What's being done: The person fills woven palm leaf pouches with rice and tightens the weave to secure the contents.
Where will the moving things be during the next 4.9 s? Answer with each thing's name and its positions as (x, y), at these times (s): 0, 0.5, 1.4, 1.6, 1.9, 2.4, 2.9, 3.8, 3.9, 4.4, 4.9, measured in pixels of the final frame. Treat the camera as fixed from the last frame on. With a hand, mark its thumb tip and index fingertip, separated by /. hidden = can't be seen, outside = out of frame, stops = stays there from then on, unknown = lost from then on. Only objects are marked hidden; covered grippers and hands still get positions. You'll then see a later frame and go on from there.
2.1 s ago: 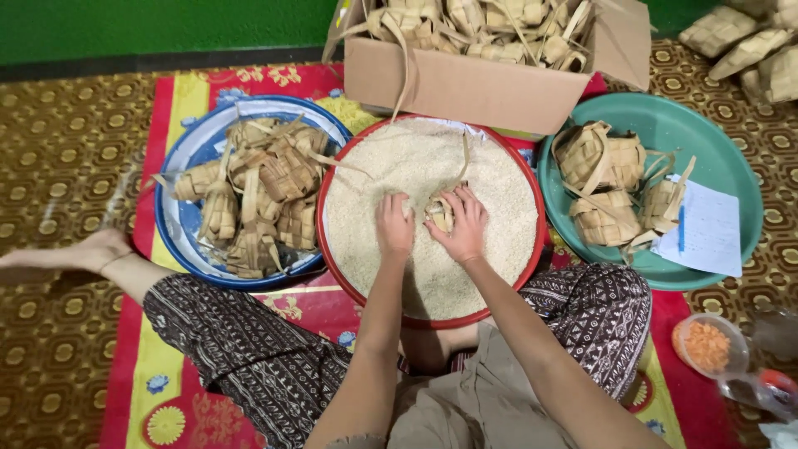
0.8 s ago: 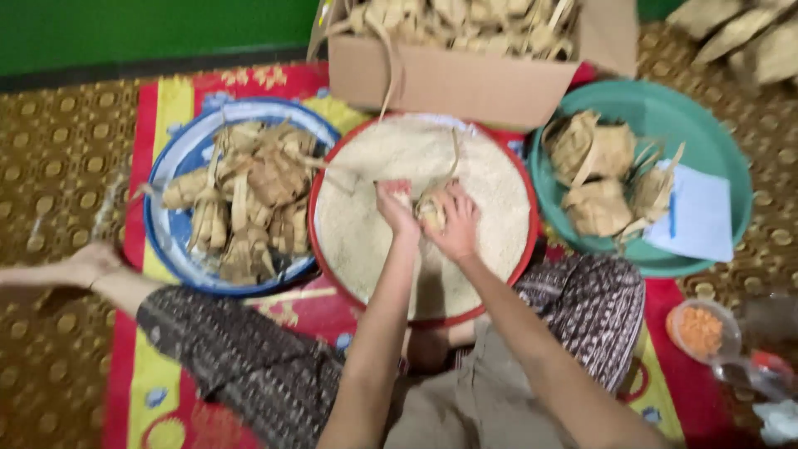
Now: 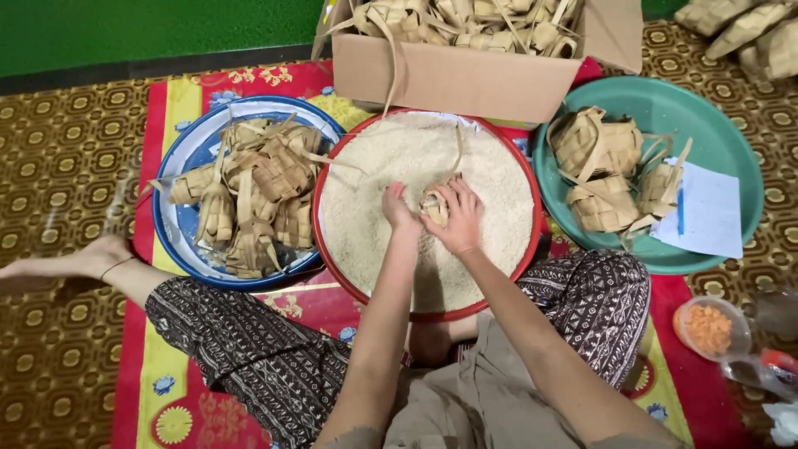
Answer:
left hand: (390, 183)/(396, 181) (430, 166)/(435, 166) (412, 168)/(423, 167) (398, 183)/(403, 186) (373, 185)/(387, 183) (394, 174)/(395, 170) (380, 180)/(394, 182) (376, 187)/(391, 188) (388, 172)/(404, 177) (404, 187)/(408, 193) (386, 182)/(401, 183)

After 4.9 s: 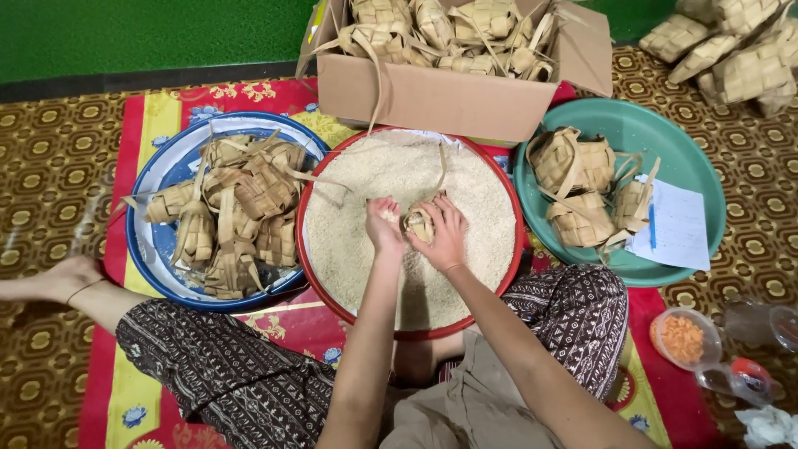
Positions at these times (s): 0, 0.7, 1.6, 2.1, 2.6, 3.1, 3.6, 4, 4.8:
left hand: (369, 197)/(383, 199) (365, 214)/(375, 208) (386, 206)/(392, 205) (406, 189)/(422, 196) (362, 219)/(372, 210) (404, 190)/(418, 196) (362, 213)/(372, 208) (398, 187)/(414, 190) (381, 184)/(402, 191)

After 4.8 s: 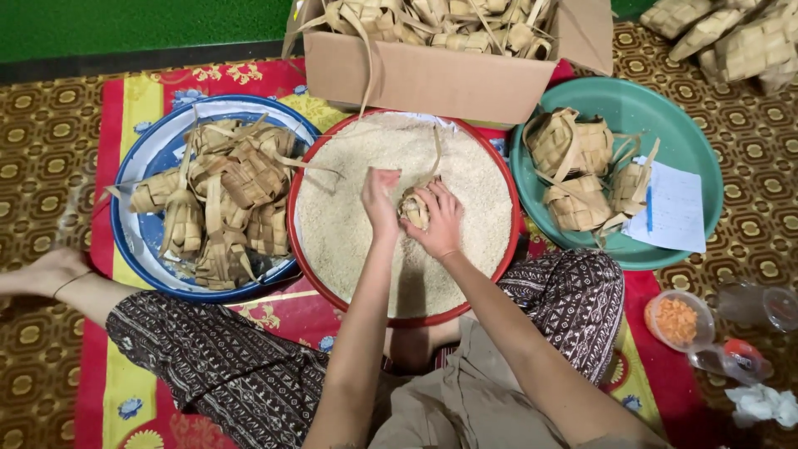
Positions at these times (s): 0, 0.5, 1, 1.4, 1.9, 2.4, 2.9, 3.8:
left hand: (371, 166)/(393, 173) (368, 194)/(378, 187) (387, 175)/(397, 173) (357, 195)/(368, 195) (387, 184)/(389, 182) (363, 174)/(379, 181) (383, 186)/(385, 183) (381, 186)/(393, 182)

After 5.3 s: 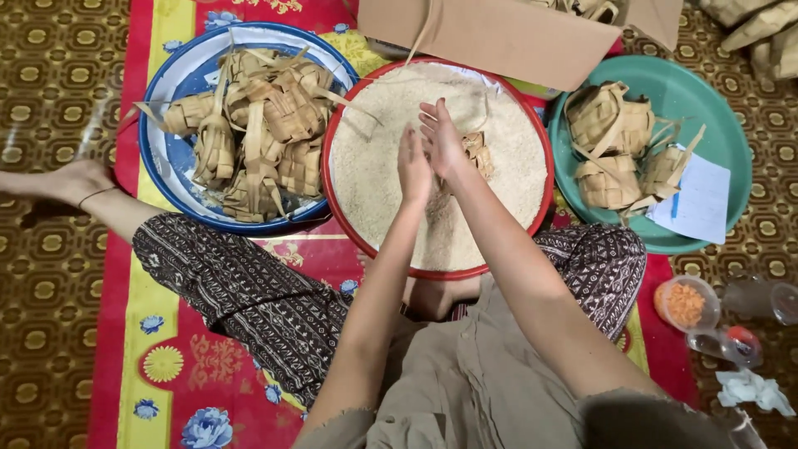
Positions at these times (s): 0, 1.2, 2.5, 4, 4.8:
small woven palm leaf pouch: (471, 160) (448, 176) (451, 176) (296, 74) (237, 82)
left hand: (432, 142)/(426, 126) (447, 190)/(444, 196) (430, 139)/(439, 152) outside/(296, 18) (245, 94)/(239, 65)
right hand: (443, 95)/(421, 100) (428, 146)/(434, 150) (445, 149)/(440, 140) (525, 227)/(520, 219) (527, 228)/(523, 220)

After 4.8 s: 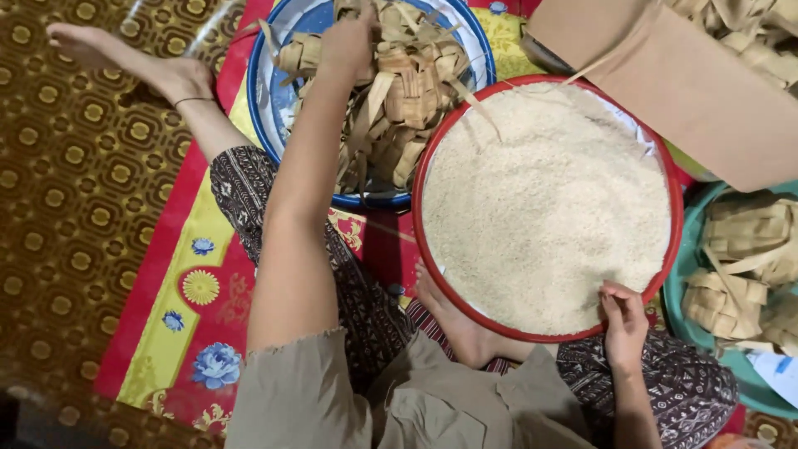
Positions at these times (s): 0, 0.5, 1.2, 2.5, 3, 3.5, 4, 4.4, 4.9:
small woven palm leaf pouch: (358, 27) (327, 37) stops
large pale woven palm leaf pouch: hidden hidden hidden (758, 35) (758, 35) (787, 44) outside stops
left hand: (361, 43)/(366, 9) (350, 75)/(328, 37) (372, 182)/(367, 160) (410, 213)/(399, 191) (405, 219)/(396, 206) (407, 222)/(400, 211) stops
right hand: (606, 298)/(605, 287) (603, 297)/(599, 285) (596, 291)/(593, 288) (681, 40)/(694, 19) (680, 95)/(692, 83) (751, 77)/(753, 90) (696, 25)/outside (783, 11)/(786, 8) (710, 83)/(714, 67)

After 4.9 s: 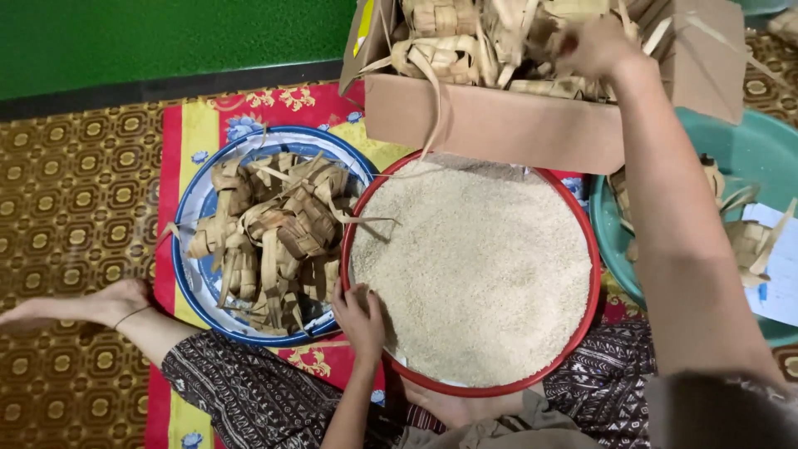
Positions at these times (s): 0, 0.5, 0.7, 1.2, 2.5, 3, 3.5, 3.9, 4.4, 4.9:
large pale woven palm leaf pouch: (574, 12) (574, 12) (574, 12) (574, 12) hidden (471, 217) (459, 200) stops
left hand: (374, 293)/(366, 288) (372, 291)/(364, 286) (372, 289)/(364, 284) (374, 287)/(365, 284) (374, 290)/(365, 285) (368, 275)/(370, 275) (311, 354)/(296, 344) (298, 325)/(270, 316) (386, 428)/(382, 436) outside
right hand: (567, 66)/(563, 52) (571, 55)/(581, 24) (534, 78)/(536, 77) (549, 59)/(553, 63) unknown

